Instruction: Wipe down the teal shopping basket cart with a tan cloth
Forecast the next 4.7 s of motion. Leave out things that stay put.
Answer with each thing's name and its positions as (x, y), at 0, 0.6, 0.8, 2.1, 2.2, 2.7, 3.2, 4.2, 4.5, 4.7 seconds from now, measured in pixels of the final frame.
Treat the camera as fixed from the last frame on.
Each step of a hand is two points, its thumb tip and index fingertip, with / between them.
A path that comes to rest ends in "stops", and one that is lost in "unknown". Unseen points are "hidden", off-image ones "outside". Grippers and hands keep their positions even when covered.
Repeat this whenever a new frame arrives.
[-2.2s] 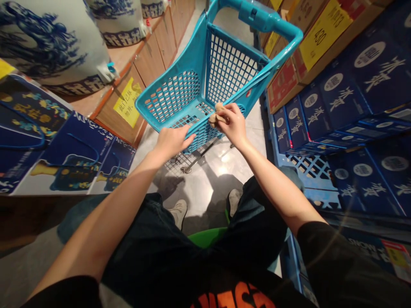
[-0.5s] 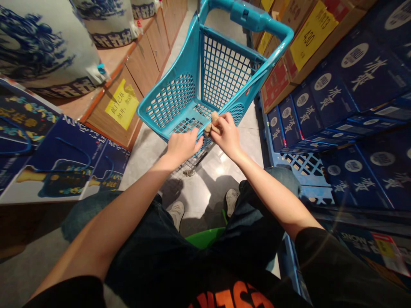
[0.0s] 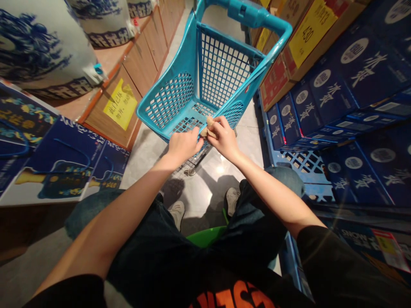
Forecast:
teal shopping cart: (203, 87) (200, 82) (198, 80) (204, 82) stops
tan cloth: (208, 126) (208, 119) (220, 107) (224, 106) (220, 111) (208, 121) (206, 122) (206, 119) (212, 114) (210, 115)
left hand: (200, 138)/(195, 135) (203, 131)/(198, 125) (203, 130)/(198, 125) (200, 132)/(195, 128) (201, 133)/(196, 128) (200, 134)/(197, 128) (199, 134)/(196, 127) (200, 133)/(196, 127) stops
right hand: (209, 134)/(208, 132) (211, 127)/(208, 124) (220, 115)/(219, 114) (222, 114)/(220, 112) (218, 117)/(217, 115) (209, 129)/(207, 125) (208, 130)/(205, 125) (206, 127)/(204, 124) (213, 119)/(211, 119) (209, 123)/(206, 120)

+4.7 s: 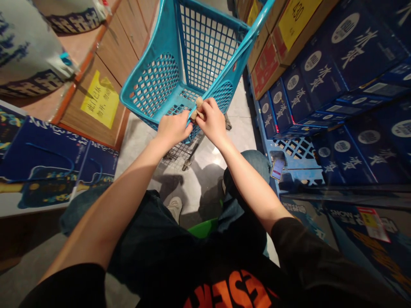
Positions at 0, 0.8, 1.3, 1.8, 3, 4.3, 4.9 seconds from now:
tan cloth: (198, 107) (201, 105) (195, 116) (193, 120) (207, 104) (209, 104) (201, 115)
left hand: (190, 124)/(186, 118) (189, 126)/(185, 121) (189, 128)/(185, 122) (188, 130)/(186, 123) (192, 129)/(189, 122) (192, 133)/(189, 120) (193, 133)/(190, 120)
right hand: (197, 115)/(194, 113) (201, 114)/(196, 110) (196, 123)/(196, 121) (194, 128)/(193, 125) (207, 113)/(203, 110) (208, 114)/(203, 108) (202, 123)/(199, 119)

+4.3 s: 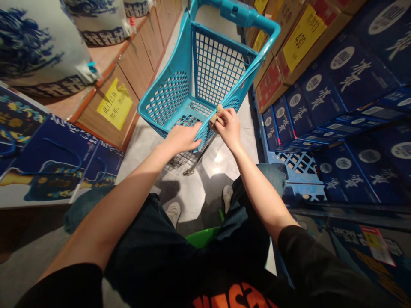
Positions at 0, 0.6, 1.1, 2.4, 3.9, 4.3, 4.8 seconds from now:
tan cloth: (218, 114) (209, 123) (205, 127) (216, 118) (204, 131) (216, 124) (221, 127)
left hand: (199, 140)/(198, 127) (200, 140)/(198, 128) (200, 140)/(198, 127) (202, 140)/(199, 128) (197, 144)/(193, 144) (182, 135)/(177, 133) (192, 135)/(182, 135)
right hand: (216, 123)/(212, 117) (210, 131)/(207, 127) (207, 135)/(203, 130) (214, 126)/(211, 122) (206, 139)/(203, 135) (215, 132)/(213, 129) (219, 134)/(217, 132)

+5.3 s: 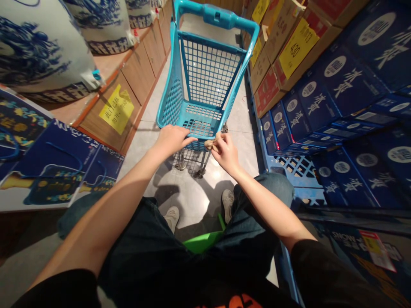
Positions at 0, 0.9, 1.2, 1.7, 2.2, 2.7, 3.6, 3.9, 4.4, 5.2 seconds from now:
teal shopping cart: (202, 86) (196, 88) (191, 87) (181, 89) stops
tan cloth: (213, 142) (241, 130) (240, 127) (237, 130) (229, 132) (231, 130) (235, 128) (224, 134) (224, 133) (221, 136)
left hand: (195, 139)/(185, 138) (204, 138)/(204, 134) (201, 139)/(193, 143) (205, 142)/(199, 144) stops
right hand: (213, 146)/(213, 143) (237, 133)/(239, 134) (235, 131)/(237, 132) (234, 130)/(236, 132) (227, 134)/(228, 134) (225, 134)/(226, 134) (231, 130)/(232, 132) (219, 139)/(221, 139) stops

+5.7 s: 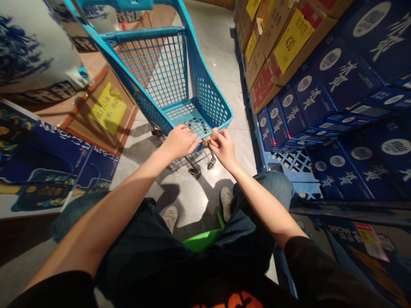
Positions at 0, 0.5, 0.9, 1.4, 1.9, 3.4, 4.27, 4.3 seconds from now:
tan cloth: (211, 136) (211, 137) (214, 135) (215, 134) (216, 135) (212, 136) (224, 131) (221, 132)
right hand: (211, 141)/(211, 141) (211, 140)/(212, 141) (212, 139)/(213, 139) (213, 137)/(214, 138) (215, 136)/(216, 138) (211, 139)/(212, 140) (220, 132)/(222, 134) (218, 133)/(220, 136)

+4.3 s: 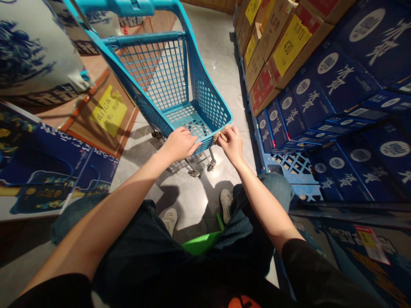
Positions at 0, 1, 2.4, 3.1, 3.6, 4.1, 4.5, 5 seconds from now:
teal shopping cart: (171, 87) (172, 87) (171, 87) (171, 87) (174, 87) (180, 87) stops

